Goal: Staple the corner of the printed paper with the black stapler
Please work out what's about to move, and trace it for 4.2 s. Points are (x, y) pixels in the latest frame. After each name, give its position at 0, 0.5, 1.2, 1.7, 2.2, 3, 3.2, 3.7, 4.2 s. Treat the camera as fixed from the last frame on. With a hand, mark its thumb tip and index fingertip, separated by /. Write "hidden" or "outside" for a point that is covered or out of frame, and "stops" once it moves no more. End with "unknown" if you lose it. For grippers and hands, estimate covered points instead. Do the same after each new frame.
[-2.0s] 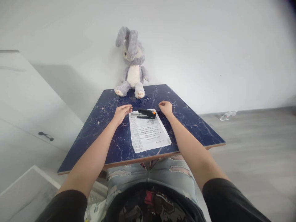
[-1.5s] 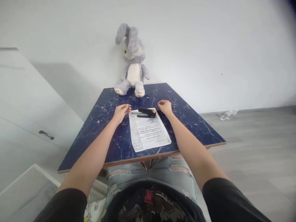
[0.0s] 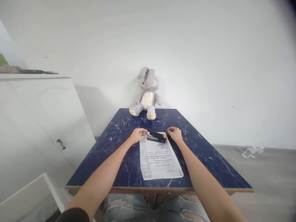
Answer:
black stapler: (157, 137) (157, 137) (153, 137) (164, 142) (154, 140) (154, 140) (154, 140) (156, 139) (173, 127)
left hand: (147, 137)/(148, 133) (144, 138)/(146, 136) (149, 142)/(151, 135) (143, 128)/(143, 130) (136, 122)/(138, 126) (124, 123)/(126, 126) (139, 127)/(141, 129) (145, 133)/(148, 134) (145, 133)/(147, 133)
right hand: (169, 131)/(167, 131) (168, 130)/(167, 130) (151, 142)/(151, 138) (162, 145)/(164, 142) (164, 134)/(164, 129) (148, 134)/(147, 128) (154, 133)/(153, 127) (156, 144)/(155, 137) (172, 128)/(171, 122)

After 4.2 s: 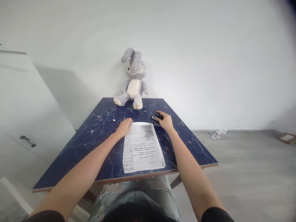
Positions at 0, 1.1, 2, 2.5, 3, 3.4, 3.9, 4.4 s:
black stapler: (158, 117) (157, 125) (154, 126) (152, 126) (151, 125) (150, 126) (150, 126) (153, 124)
right hand: (157, 118)/(157, 112) (156, 127)/(153, 124) (150, 124)/(151, 126) (150, 121)/(151, 127) (150, 121)/(151, 127) (150, 122)/(151, 127) (151, 121)/(151, 127) (153, 119)/(154, 126)

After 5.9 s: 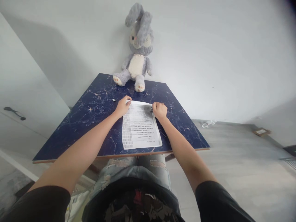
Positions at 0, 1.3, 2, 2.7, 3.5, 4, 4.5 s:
black stapler: (154, 109) (162, 106) (142, 112) (142, 111) (145, 105) (145, 110) (144, 110)
small strip of staples: (114, 100) (114, 100) (114, 100) (114, 100) (114, 100) (114, 100) (120, 101)
left hand: (129, 102)/(132, 101) (133, 107)/(136, 106) (134, 101)/(135, 104) (129, 95)/(133, 103) (128, 97)/(127, 97) (145, 109)/(138, 105) (114, 100)/(114, 98)
right hand: (155, 103)/(154, 109) (163, 108)/(165, 106) (145, 114)/(144, 109) (143, 117)/(141, 111) (145, 109)/(145, 108) (142, 109)/(140, 108) (162, 105)/(161, 105)

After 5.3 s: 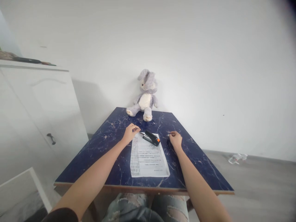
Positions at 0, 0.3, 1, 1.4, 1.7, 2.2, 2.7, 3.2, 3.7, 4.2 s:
left hand: (140, 129)/(139, 130) (141, 131)/(142, 131) (145, 138)/(144, 138) (145, 138)/(144, 138) (144, 138)/(144, 138) (144, 138)/(144, 138) (144, 138)/(146, 137) (144, 138)/(144, 138) (147, 142)/(147, 136) (131, 122)/(132, 123)
right hand: (171, 135)/(170, 133) (159, 133)/(159, 131) (152, 142)/(150, 137) (152, 142)/(150, 137) (152, 142)/(151, 137) (152, 142)/(150, 137) (155, 142)/(154, 137) (156, 141)/(154, 136) (151, 143)/(149, 137) (147, 146)/(146, 141)

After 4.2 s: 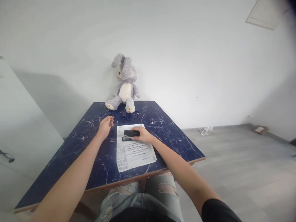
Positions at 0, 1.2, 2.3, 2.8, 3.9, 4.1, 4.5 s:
black stapler: (131, 134) (114, 140) (135, 135) (153, 116) (151, 124) (152, 126) (151, 127)
printed paper: (135, 147) (135, 147) (135, 147) (136, 146) (132, 138) (131, 138) (130, 140)
left hand: (111, 117)/(113, 118) (85, 115)/(87, 121) (126, 126)/(127, 128) (125, 130)/(122, 126) (119, 120)/(117, 119) stops
right hand: (131, 139)/(130, 134) (112, 130)/(110, 125) (135, 131)/(133, 129) (153, 110)/(152, 111) (149, 120)/(147, 120) (149, 122)/(145, 123) (147, 125)/(143, 123)

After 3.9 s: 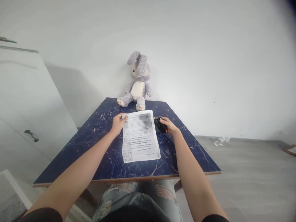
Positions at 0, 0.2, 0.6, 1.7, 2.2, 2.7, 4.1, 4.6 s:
right hand: (159, 120)/(157, 120) (159, 122)/(155, 123) (156, 125)/(152, 123) (153, 123)/(152, 125) (153, 124)/(151, 124) (154, 123)/(151, 124) stops

